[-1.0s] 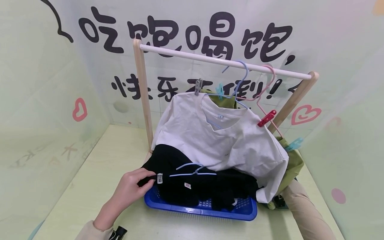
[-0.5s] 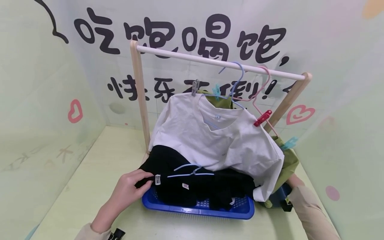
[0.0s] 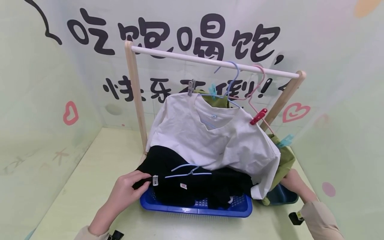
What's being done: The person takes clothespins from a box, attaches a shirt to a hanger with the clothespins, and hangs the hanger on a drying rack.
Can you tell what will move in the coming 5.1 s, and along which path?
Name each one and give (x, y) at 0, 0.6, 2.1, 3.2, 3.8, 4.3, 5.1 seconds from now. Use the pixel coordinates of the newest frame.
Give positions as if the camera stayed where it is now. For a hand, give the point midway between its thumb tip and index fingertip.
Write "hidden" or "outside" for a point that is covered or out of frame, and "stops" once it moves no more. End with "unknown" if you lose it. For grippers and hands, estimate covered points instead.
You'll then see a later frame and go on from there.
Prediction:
black T-shirt: (196, 183) (196, 183) (195, 184) (195, 183) (195, 184) (196, 183) (193, 162)
light blue hanger: (191, 173) (191, 173) (191, 174) (191, 173) (192, 173) (191, 164) (206, 108)
red clothespin: hidden (284, 193) (230, 173) (224, 172) (224, 172) (229, 167) (249, 127)
gray clothespin: (155, 180) (155, 180) (155, 180) (155, 180) (155, 180) (154, 168) (166, 104)
left hand: (145, 180) (145, 179) (145, 180) (145, 180) (145, 180) (144, 170) (153, 112)
right hand: (272, 177) (275, 190) (226, 173) (220, 172) (220, 174) (228, 170) (247, 138)

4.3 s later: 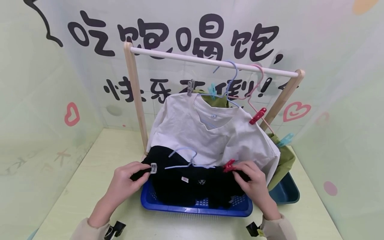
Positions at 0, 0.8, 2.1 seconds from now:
black T-shirt: (196, 183) (193, 162) hidden
light blue hanger: (191, 164) (205, 108) hidden
red clothespin: (229, 166) (248, 126) hidden
gray clothespin: (154, 168) (165, 104) hidden
left hand: (145, 170) (153, 112) unknown
right hand: (228, 169) (246, 138) unknown

